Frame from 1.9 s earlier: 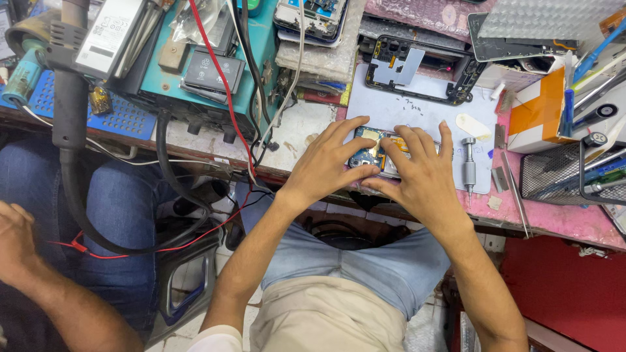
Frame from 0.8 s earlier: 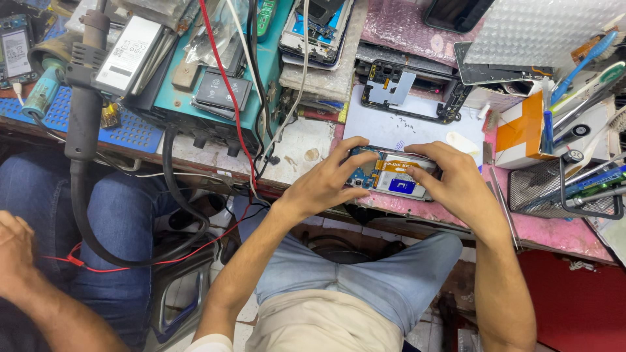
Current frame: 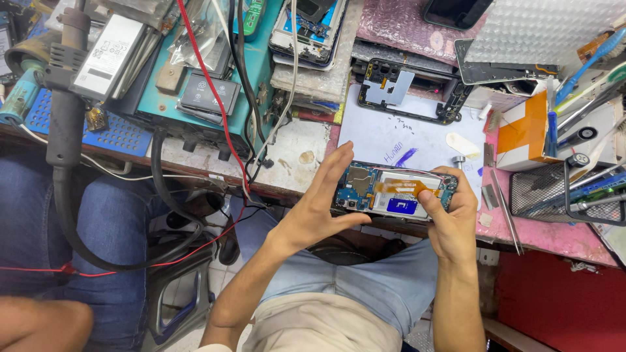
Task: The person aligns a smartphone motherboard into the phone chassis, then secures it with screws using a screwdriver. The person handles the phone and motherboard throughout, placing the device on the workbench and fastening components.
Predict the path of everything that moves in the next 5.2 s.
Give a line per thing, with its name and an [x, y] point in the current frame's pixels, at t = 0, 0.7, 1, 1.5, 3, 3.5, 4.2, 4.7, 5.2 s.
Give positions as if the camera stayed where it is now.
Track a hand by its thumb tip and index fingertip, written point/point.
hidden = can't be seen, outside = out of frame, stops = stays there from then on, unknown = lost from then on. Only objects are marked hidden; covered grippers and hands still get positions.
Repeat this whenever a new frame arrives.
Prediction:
opened smartphone with exposed motherboard: [395, 193] [394, 191] [393, 191] [391, 191] [389, 190] [390, 196] [393, 195] [392, 193] [390, 205]
left hand: [365, 222]/[351, 154] [370, 184]/[359, 138] [370, 184]/[353, 138] [369, 179]/[345, 137] [362, 179]/[337, 139] [363, 185]/[339, 143] [362, 185]/[336, 134] [362, 180]/[333, 132] [359, 208]/[328, 154]
right hand: [423, 192]/[433, 175] [419, 196]/[433, 179] [419, 195]/[431, 179] [421, 199]/[430, 176] [429, 200]/[427, 173] [435, 201]/[428, 187] [439, 200]/[429, 188] [437, 197]/[429, 182] [438, 226]/[435, 203]

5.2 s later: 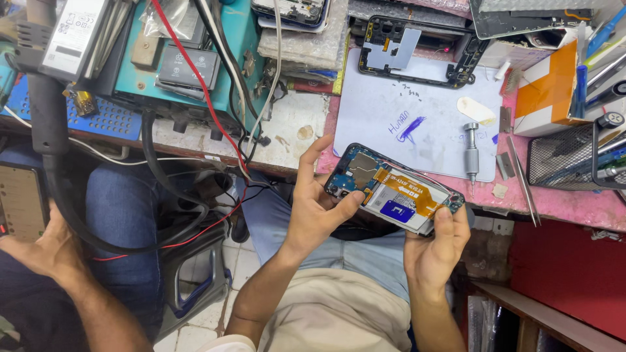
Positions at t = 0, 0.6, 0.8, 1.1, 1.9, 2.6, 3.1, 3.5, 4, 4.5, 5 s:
opened smartphone with exposed motherboard: [393, 190] [385, 209] [386, 212] [383, 217] [371, 238] [379, 249] [379, 251] [380, 250] [379, 252] [371, 252] [368, 251]
left hand: [359, 195]/[326, 138] [357, 205]/[323, 148] [359, 207]/[324, 149] [358, 211]/[328, 154] [361, 229]/[335, 164] [367, 262]/[342, 207] [367, 265]/[345, 209] [366, 263]/[346, 209] [361, 257]/[342, 203] [356, 243]/[333, 187] [357, 242]/[332, 191]
right hand: [445, 211]/[442, 186] [435, 239]/[429, 219] [435, 243]/[428, 222] [431, 247]/[424, 226] [380, 272]/[380, 245] [384, 248]/[393, 223] [383, 248]/[389, 226] [383, 247]/[388, 226] [379, 259]/[388, 232] [369, 265]/[383, 245] [367, 266]/[382, 243]

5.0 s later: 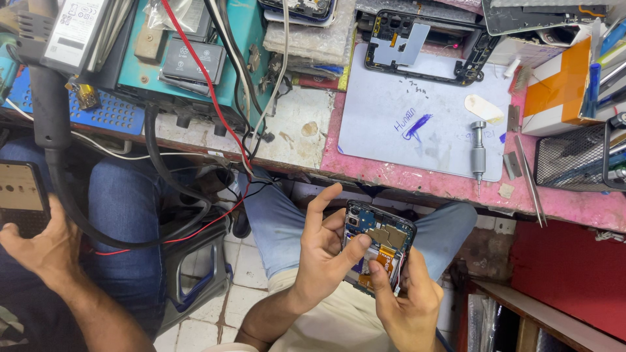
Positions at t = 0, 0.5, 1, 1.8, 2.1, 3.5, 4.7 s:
opened smartphone with exposed motherboard: [375, 247] [375, 247] [374, 247] [371, 245] [378, 237] [401, 126] [391, 111]
left hand: [365, 238]/[339, 185] [364, 237]/[341, 188] [359, 241]/[337, 188] [354, 245]/[342, 200] [363, 236]/[352, 191] [390, 117]/[378, 75] [377, 110]/[355, 69]
right hand: [373, 262]/[389, 240] [375, 260]/[390, 238] [377, 253]/[384, 230] [405, 240]/[400, 224] [407, 230]/[403, 215] [414, 173]/[429, 119] [410, 164]/[419, 130]

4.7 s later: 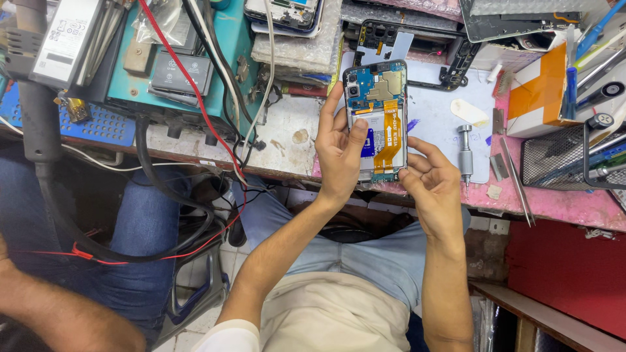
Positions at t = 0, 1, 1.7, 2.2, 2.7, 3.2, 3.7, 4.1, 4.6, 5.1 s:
opened smartphone with exposed motherboard: [378, 121] [376, 122] [375, 121] [377, 124] [375, 123] [375, 123] [376, 124] [377, 125] [385, 129] [388, 131]
left hand: [364, 120]/[341, 82] [363, 123]/[339, 86] [363, 125]/[338, 87] [365, 128]/[341, 89] [363, 126]/[340, 90] [362, 126]/[339, 89] [363, 127]/[340, 90] [363, 128]/[342, 91] [371, 124]/[351, 87] [372, 127]/[355, 88]
right hand: [399, 172]/[406, 138] [400, 171]/[404, 141] [403, 169]/[407, 153] [398, 157]/[403, 157] [402, 163]/[400, 153] [401, 167]/[407, 139] [398, 169]/[408, 140] [409, 167]/[410, 143] [409, 173]/[411, 148] [407, 175]/[408, 158]

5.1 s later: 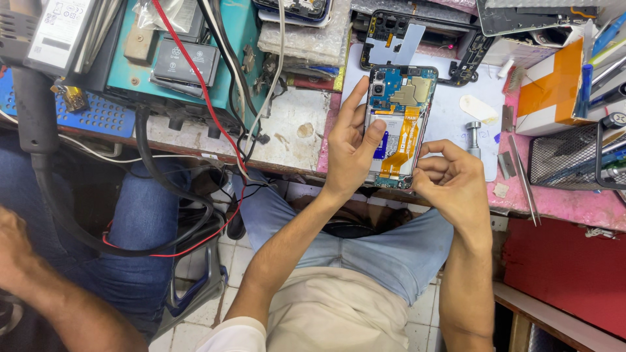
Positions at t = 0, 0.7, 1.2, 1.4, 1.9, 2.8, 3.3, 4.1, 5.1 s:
opened smartphone with exposed motherboard: [398, 126] [405, 132] [407, 132] [407, 134] [408, 133] [407, 132] [407, 132] [409, 135] [403, 128]
left hand: [383, 121]/[366, 80] [391, 127]/[379, 82] [392, 127]/[382, 83] [394, 128]/[384, 83] [394, 127]/[384, 84] [394, 127]/[381, 82] [393, 129]/[382, 85] [394, 131]/[384, 86] [386, 121]/[373, 80]
right hand: [415, 172]/[417, 154] [423, 164]/[414, 155] [426, 154]/[420, 136] [433, 142]/[423, 142] [439, 127]/[428, 127] [433, 132]/[444, 111] [440, 120]/[441, 117] [442, 125]/[441, 122] [418, 174]/[417, 152]

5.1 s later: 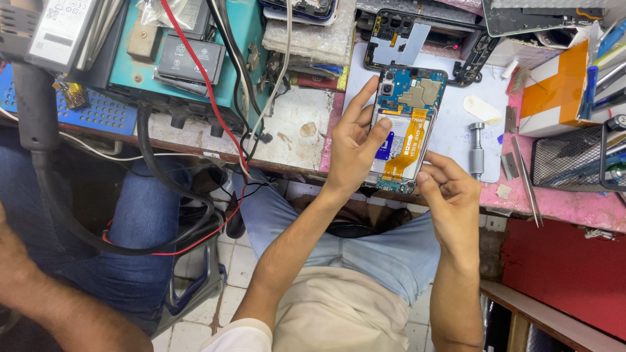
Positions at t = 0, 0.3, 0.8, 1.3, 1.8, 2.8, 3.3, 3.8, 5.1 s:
opened smartphone with exposed motherboard: [406, 128] [400, 124] [402, 126] [403, 127] [403, 127] [405, 129] [407, 131] [410, 133] [403, 150]
right hand: [421, 174]/[420, 153] [411, 181]/[417, 150] [411, 177]/[416, 152] [412, 178]/[416, 154] [420, 174]/[418, 155] [423, 162]/[417, 164] [437, 133]/[428, 136] [444, 121]/[427, 142] [422, 125]/[413, 129]

